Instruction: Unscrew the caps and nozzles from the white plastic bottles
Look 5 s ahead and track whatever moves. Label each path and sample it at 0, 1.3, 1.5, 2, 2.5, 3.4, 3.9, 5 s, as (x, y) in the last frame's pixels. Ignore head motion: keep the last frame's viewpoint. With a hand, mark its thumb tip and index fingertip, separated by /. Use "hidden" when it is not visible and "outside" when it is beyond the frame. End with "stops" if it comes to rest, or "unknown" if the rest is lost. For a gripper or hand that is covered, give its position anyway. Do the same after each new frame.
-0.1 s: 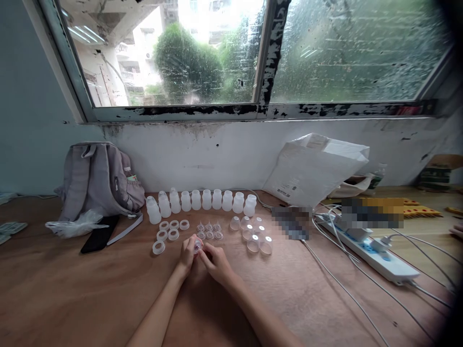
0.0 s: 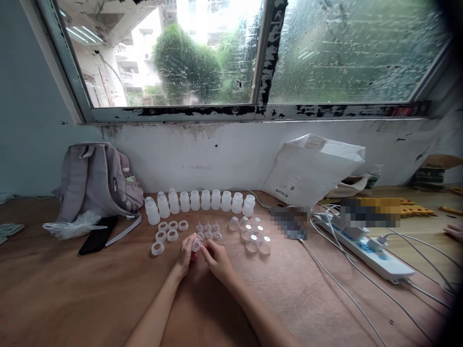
white plastic bottle: (184, 201) (184, 201) (185, 201) (187, 207) (192, 253) (195, 249) (194, 251) (195, 253)
white screw ring: (196, 245) (212, 234) (213, 235) (214, 236) (215, 238) (209, 240) (208, 243) (208, 248)
clear silicone nipple: (199, 243) (217, 235) (219, 235) (219, 236) (220, 238) (215, 238) (214, 241) (214, 245)
left hand: (196, 234)/(202, 241) (190, 213)/(188, 205) (187, 203)/(185, 195) (188, 207)/(188, 207) (189, 244)/(193, 242) (198, 256)/(196, 241) (197, 257)/(198, 240) (199, 260)/(200, 243)
right hand: (203, 247)/(203, 254) (221, 231)/(222, 237) (222, 232)/(222, 238) (223, 233)/(223, 237) (223, 234)/(223, 235) (219, 235)/(219, 237) (217, 236)/(218, 239) (214, 237)/(221, 247)

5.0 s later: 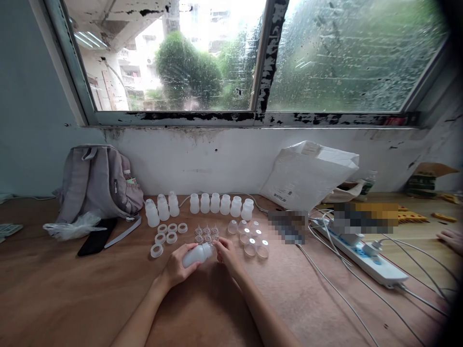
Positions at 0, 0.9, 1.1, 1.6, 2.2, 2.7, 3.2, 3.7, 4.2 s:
white plastic bottle: (195, 255) (201, 269) (201, 267) (203, 260) (193, 249) (194, 249) (196, 254) stops
white screw ring: (207, 251) (211, 249) (210, 250) (212, 246) (201, 238) (203, 238) (206, 245) (204, 245) (208, 248)
clear silicone nipple: (213, 248) hidden hidden hidden (204, 234) (207, 234) (211, 242) (210, 241) (213, 246)
clear dome cap: (232, 227) (232, 227) (232, 227) (232, 227) (232, 227) (230, 228) (223, 239) (222, 242) (218, 244)
left hand: (197, 263)/(199, 246) (205, 265)/(211, 266) (209, 270)/(210, 266) (209, 267)/(208, 248) (196, 255)/(193, 240) (196, 256)/(193, 240) (200, 260)/(198, 244) (196, 259)/(195, 245) (198, 262)/(199, 244)
right hand: (212, 240)/(219, 249) (208, 247)/(201, 243) (207, 245)/(202, 247) (204, 246)/(202, 245) (228, 216)/(234, 214) (228, 224)/(234, 223) (223, 238)/(227, 228) (228, 239)/(228, 236) (224, 243)/(223, 237)

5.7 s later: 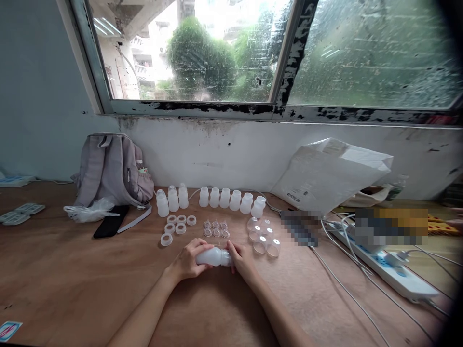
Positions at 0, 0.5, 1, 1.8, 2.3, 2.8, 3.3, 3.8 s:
white plastic bottle: (209, 257) (212, 260) (214, 258) (217, 249) (218, 252) (197, 193) (196, 196) (194, 197)
white screw ring: (224, 257) (226, 259) (227, 258) (218, 240) (219, 238) (196, 183) (195, 187) (194, 188)
clear silicone nipple: (229, 258) hidden hidden (219, 235) hidden hidden hidden hidden
clear dome cap: (229, 258) (231, 260) (231, 258) (219, 235) (220, 234) (196, 178) (195, 183) (194, 185)
left hand: (210, 266)/(215, 246) (213, 269)/(218, 248) (213, 266)/(219, 247) (220, 263)/(214, 237) (225, 239)/(225, 229) (201, 180)/(198, 176) (199, 186)/(197, 183) (197, 187)/(197, 181)
right hand: (227, 242)/(225, 255) (229, 245)/(227, 256) (228, 243)/(226, 254) (233, 237)/(223, 233) (236, 236)/(229, 235) (234, 237)/(228, 235) stops

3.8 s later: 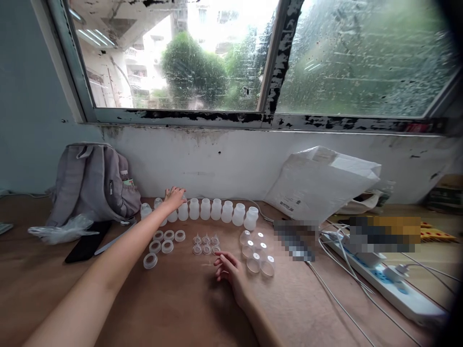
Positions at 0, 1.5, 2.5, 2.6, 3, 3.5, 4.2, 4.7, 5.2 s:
white screw ring: (168, 247) (197, 255) (199, 260) (199, 260) (198, 257) (199, 257) (201, 257) stops
clear silicone nipple: (216, 249) (210, 251) (201, 258) (201, 258) (199, 256) (199, 255) (201, 256) stops
left hand: (186, 198)/(186, 192) (193, 247)/(199, 251) (197, 250)/(202, 255) (196, 250)/(202, 254) (193, 248)/(199, 249) (192, 248)/(200, 247) (197, 252)/(204, 251) (204, 255)/(207, 250) (202, 262)/(205, 251)
right hand: (221, 255)/(216, 254) (215, 259)/(209, 246) (207, 265)/(202, 258) (205, 267)/(200, 259) (203, 269)/(196, 264) (202, 271)/(193, 262) (205, 270)/(195, 262) (208, 257)/(206, 254) (206, 260)/(207, 256)

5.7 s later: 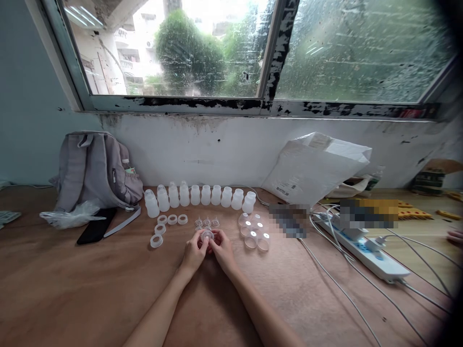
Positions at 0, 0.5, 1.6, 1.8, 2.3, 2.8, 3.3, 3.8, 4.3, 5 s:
white screw ring: (207, 236) (207, 238) (207, 239) (207, 237) (208, 238) (201, 237) (203, 242) (198, 243) (197, 243) (216, 227)
clear silicone nipple: (207, 234) (207, 236) (207, 237) (207, 236) (208, 237) (205, 237) (204, 241) (200, 242) (200, 242) (221, 229)
left hand: (207, 238)/(209, 232) (206, 235)/(208, 238) (207, 237)/(207, 238) (206, 239)/(207, 235) (207, 241)/(207, 237) (204, 239)/(203, 230) (203, 231)/(206, 238) (196, 233)/(200, 243) (197, 231)/(199, 242) (195, 201)/(195, 192)
right hand: (209, 237)/(209, 234) (210, 234)/(208, 238) (209, 236)/(209, 240) (210, 238)/(208, 237) (210, 238)/(209, 240) (210, 234)/(207, 233) (207, 236)/(210, 242) (201, 241)/(207, 253) (202, 240)/(208, 252) (224, 225)/(224, 237)

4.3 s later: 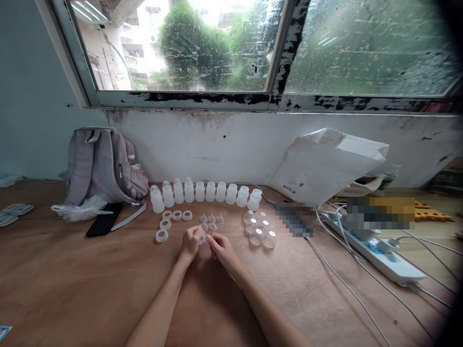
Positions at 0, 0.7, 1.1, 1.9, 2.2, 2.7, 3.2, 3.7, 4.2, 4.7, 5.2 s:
white plastic bottle: (200, 191) (200, 191) (202, 192) (198, 236) (203, 237) (202, 231) (205, 238) stops
white screw ring: (202, 238) (221, 223) (222, 223) (222, 217) (219, 220) (222, 224) (219, 233) (217, 235) stops
clear silicone nipple: (205, 237) (226, 225) (227, 225) (225, 223) (223, 224) (227, 227) (225, 233) (223, 235) stops
left hand: (202, 227)/(205, 238) (200, 197)/(200, 188) (204, 191)/(205, 188) (194, 225)/(191, 219) (209, 238)/(200, 222) (206, 241)/(201, 223) (203, 244)/(206, 228) (203, 244)/(208, 229) stops
right hand: (207, 235)/(213, 247) (229, 222)/(229, 233) (229, 221)/(231, 232) (229, 225)/(226, 228) (226, 226)/(224, 230) (230, 229)/(229, 232) (229, 233)/(229, 235) (227, 235)/(226, 237) (227, 234)/(229, 243) (228, 233)/(229, 242) (226, 235)/(232, 247)

